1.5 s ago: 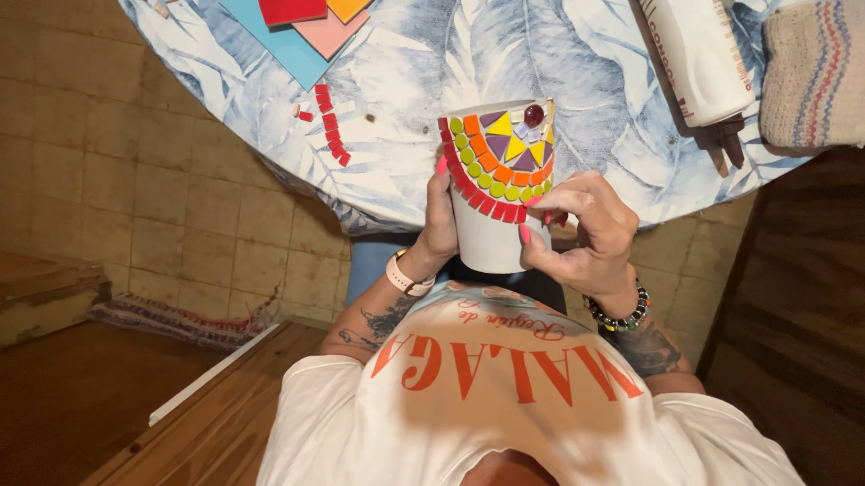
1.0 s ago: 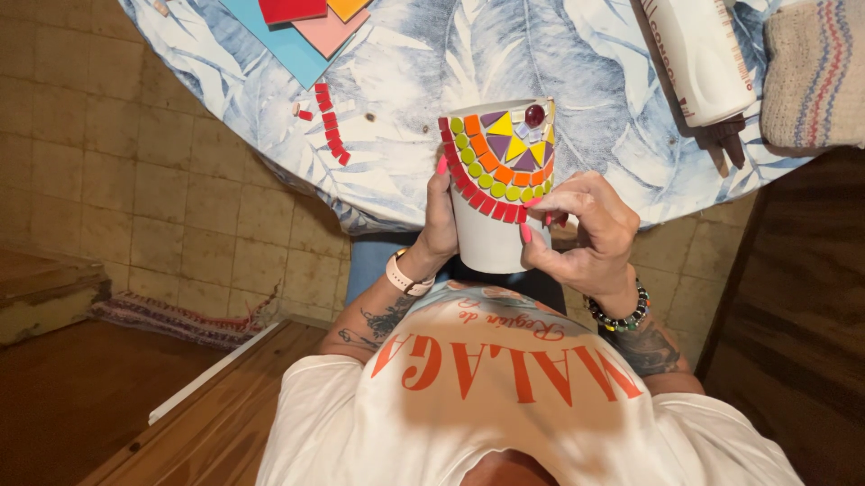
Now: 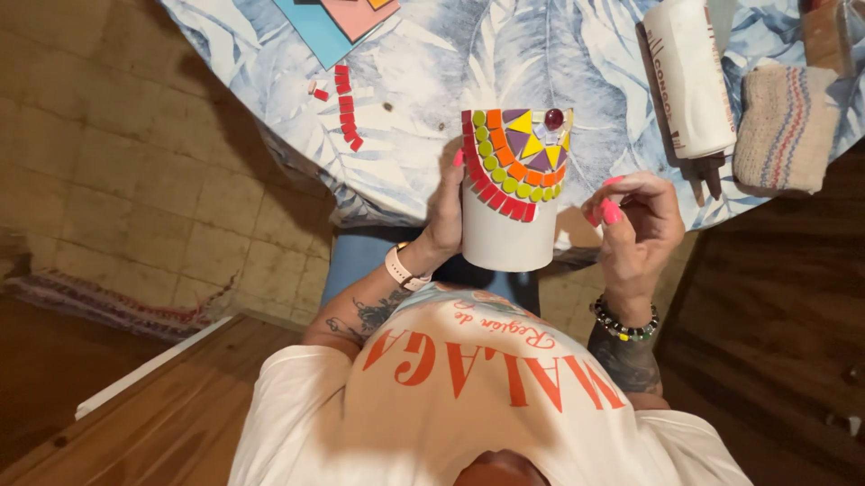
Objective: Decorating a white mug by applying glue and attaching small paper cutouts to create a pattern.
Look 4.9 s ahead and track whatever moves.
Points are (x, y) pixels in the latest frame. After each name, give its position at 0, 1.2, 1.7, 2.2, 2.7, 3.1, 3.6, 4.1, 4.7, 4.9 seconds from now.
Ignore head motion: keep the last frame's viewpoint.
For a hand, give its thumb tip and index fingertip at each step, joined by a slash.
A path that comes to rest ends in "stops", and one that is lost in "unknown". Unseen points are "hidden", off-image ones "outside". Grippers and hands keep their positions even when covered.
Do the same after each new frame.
white mug with mosaic pattern: (512, 189) (555, 207) (543, 168) (545, 179) (537, 164) (539, 167) (535, 167) stops
white glue bottle with brown nozzle: (691, 84) outside outside (801, 225) (737, 205) (723, 206) (728, 209) (744, 213) (747, 226) (744, 211)
left hand: (460, 152)/(480, 128) (539, 251)/(544, 182) (548, 223)/(520, 133) (506, 210)/(569, 195) (520, 211)/(529, 152) (521, 217)/(531, 154) (517, 217)/(526, 153) stops
right hand: (611, 206)/(618, 189) (853, 162)/outside (848, 198)/(845, 137) (764, 273)/(813, 181) (678, 245)/(758, 164) (661, 240)/(728, 175) (672, 250)/(734, 184) (750, 227)/(724, 159) (725, 260)/(769, 191) (714, 248)/(764, 175)

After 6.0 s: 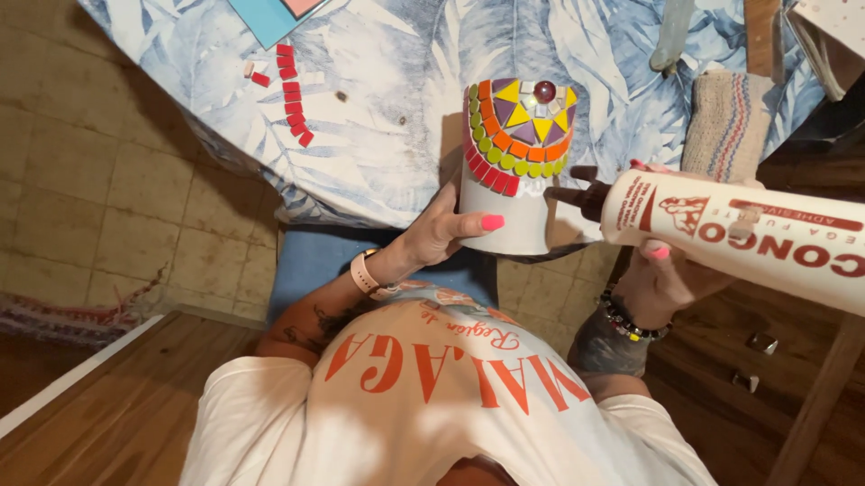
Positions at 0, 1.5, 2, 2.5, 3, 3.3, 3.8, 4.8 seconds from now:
white mug with mosaic pattern: (515, 167) (518, 164) (502, 166) (513, 167) (525, 176) (534, 184) stops
white glue bottle with brown nozzle: (741, 231) (614, 66) (683, 62) stops
small red tile piece: (259, 78) (259, 78) (253, 73) (388, 116) (612, 186) (570, 227) (555, 213) (553, 218)
left hand: (496, 220)/(504, 151) (498, 222)/(509, 158) (483, 234)/(489, 168) (487, 231)/(492, 175) (507, 231)/(514, 162) (520, 252)/(524, 164) (521, 248)/(527, 168) (519, 246)/(526, 161)
right hand: (661, 242)/(754, 205) (587, 2)/outside (257, 83)/(268, 59) (256, 70)/(285, 55) (609, 171)/(630, 149) (571, 232)/(593, 218) (551, 228)/(574, 199) (552, 226)/(572, 211)

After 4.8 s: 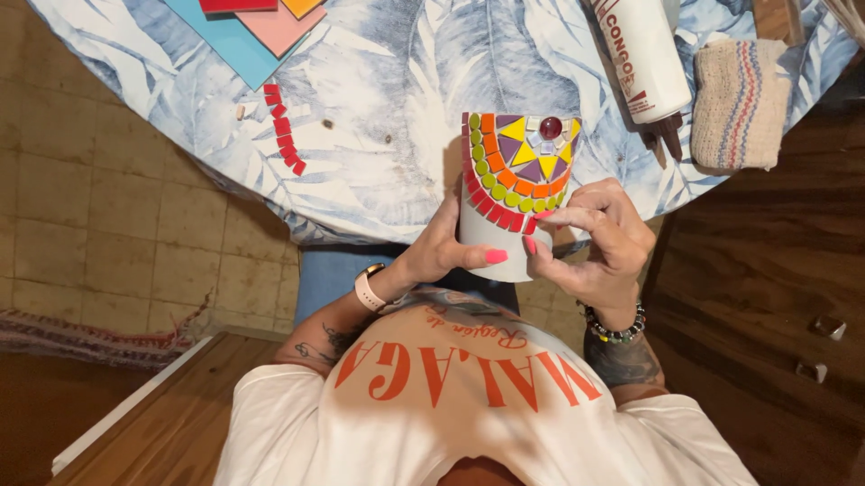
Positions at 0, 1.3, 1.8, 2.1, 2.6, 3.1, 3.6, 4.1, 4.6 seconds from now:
white mug with mosaic pattern: (514, 194) (513, 196) (512, 196) (512, 196) (513, 196) (512, 196) (514, 197) (507, 196) (471, 207)
left hand: (501, 256)/(505, 169) (499, 255)/(499, 170) (499, 256)/(497, 168) (500, 257)/(498, 168) (498, 256)/(497, 170) (497, 256)/(496, 170) (498, 259)/(499, 171) (496, 249)/(494, 179) (453, 272)/(468, 169)
right hand: (529, 234)/(548, 218) (529, 235)/(544, 219) (529, 235)/(543, 217) (529, 235)/(544, 217) (529, 235)/(544, 217) (528, 236)/(543, 218) (569, 238)/(596, 199) (448, 196)/(427, 165) (278, 88)/(251, 85)

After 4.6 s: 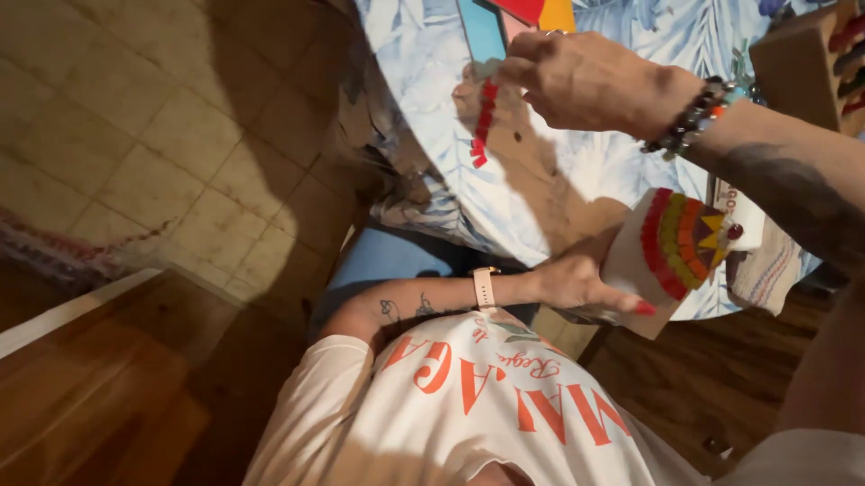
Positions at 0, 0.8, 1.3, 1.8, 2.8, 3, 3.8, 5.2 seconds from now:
white mug with mosaic pattern: (662, 261) (663, 257) (666, 266) (670, 263) (678, 263) (675, 265) (677, 267) (688, 269)
small red tile piece: (478, 161) (480, 159) (531, 165) (739, 320) (691, 296) stops
left hand: (643, 309)/(647, 227) (641, 310)/(651, 231) (644, 310)/(647, 226) (651, 305)/(652, 249) (659, 310)/(668, 251) (656, 312)/(664, 252) (658, 312)/(667, 252) (671, 317)/(677, 253)
right hand: (528, 88)/(503, 72) (501, 164)/(482, 150) (542, 181)/(533, 165) (760, 323)/(777, 317) (706, 313)/(732, 292) (703, 312)/(728, 298) (712, 306)/(729, 301) (701, 306)/(728, 295)

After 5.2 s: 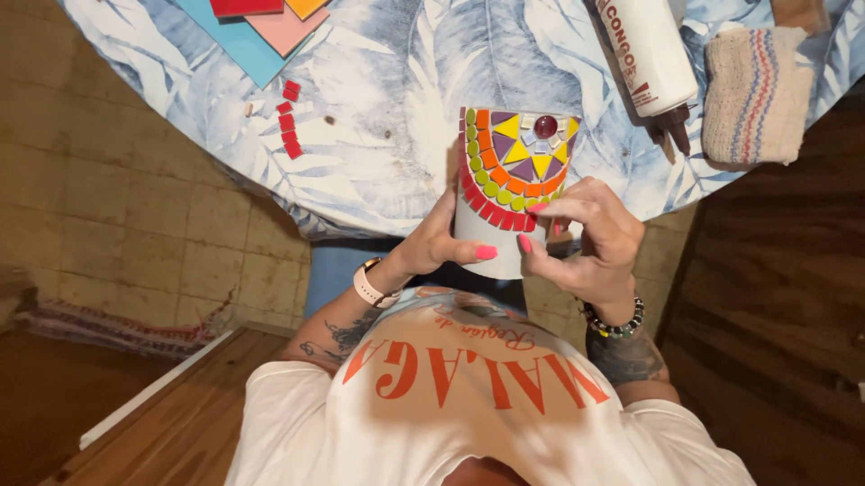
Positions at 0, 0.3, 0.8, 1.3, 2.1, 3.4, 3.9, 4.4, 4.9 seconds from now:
white mug with mosaic pattern: (511, 192) (508, 192) (511, 193) (510, 192) (509, 194) (505, 193) (506, 194) (509, 193) (475, 197)
left hand: (498, 254)/(505, 176) (495, 258)/(504, 175) (496, 262)/(503, 172) (497, 259)/(503, 168) (493, 256)/(505, 180) (494, 253)/(503, 174) (493, 253)/(503, 173) (488, 251)/(495, 164) (454, 261)/(464, 159)
right hand: (521, 231)/(542, 208) (512, 236)/(533, 216) (511, 235)/(533, 220) (509, 233)/(531, 218) (529, 233)/(551, 216) (527, 233)/(547, 215) (527, 233)/(547, 215) (602, 187)/(608, 180) (294, 112)/(275, 97)

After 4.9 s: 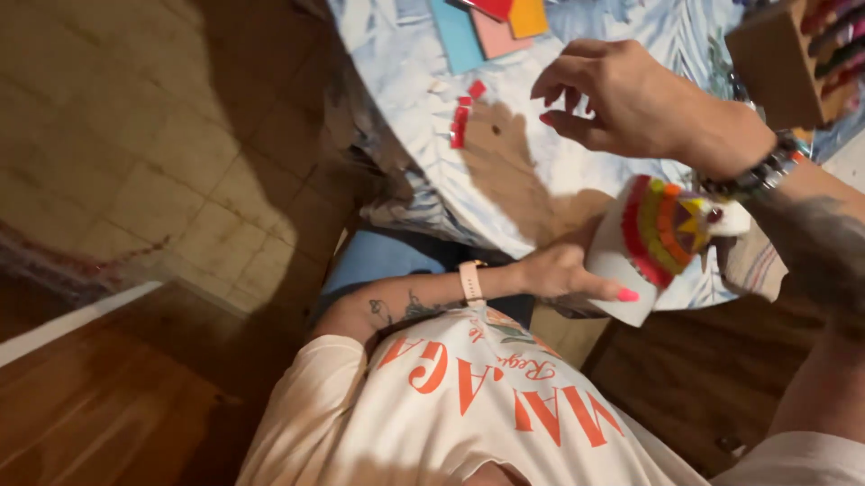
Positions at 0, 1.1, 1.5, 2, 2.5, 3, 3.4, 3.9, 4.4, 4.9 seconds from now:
white mug with mosaic pattern: (647, 248) (631, 243) (643, 250) stops
small red tile piece: (458, 138) (451, 140) (487, 134) (724, 288) (716, 282) (706, 282) stops
left hand: (623, 295)/(627, 212) (603, 296)/(610, 210) (620, 297)/(628, 235) (631, 288)/(637, 230) (625, 287)/(642, 233) stops
right hand: (553, 118)/(540, 98) (453, 127)/(452, 126) (500, 146)/(486, 128) (708, 292)/(729, 275) (706, 287)/(724, 276) (700, 285)/(718, 278) stops

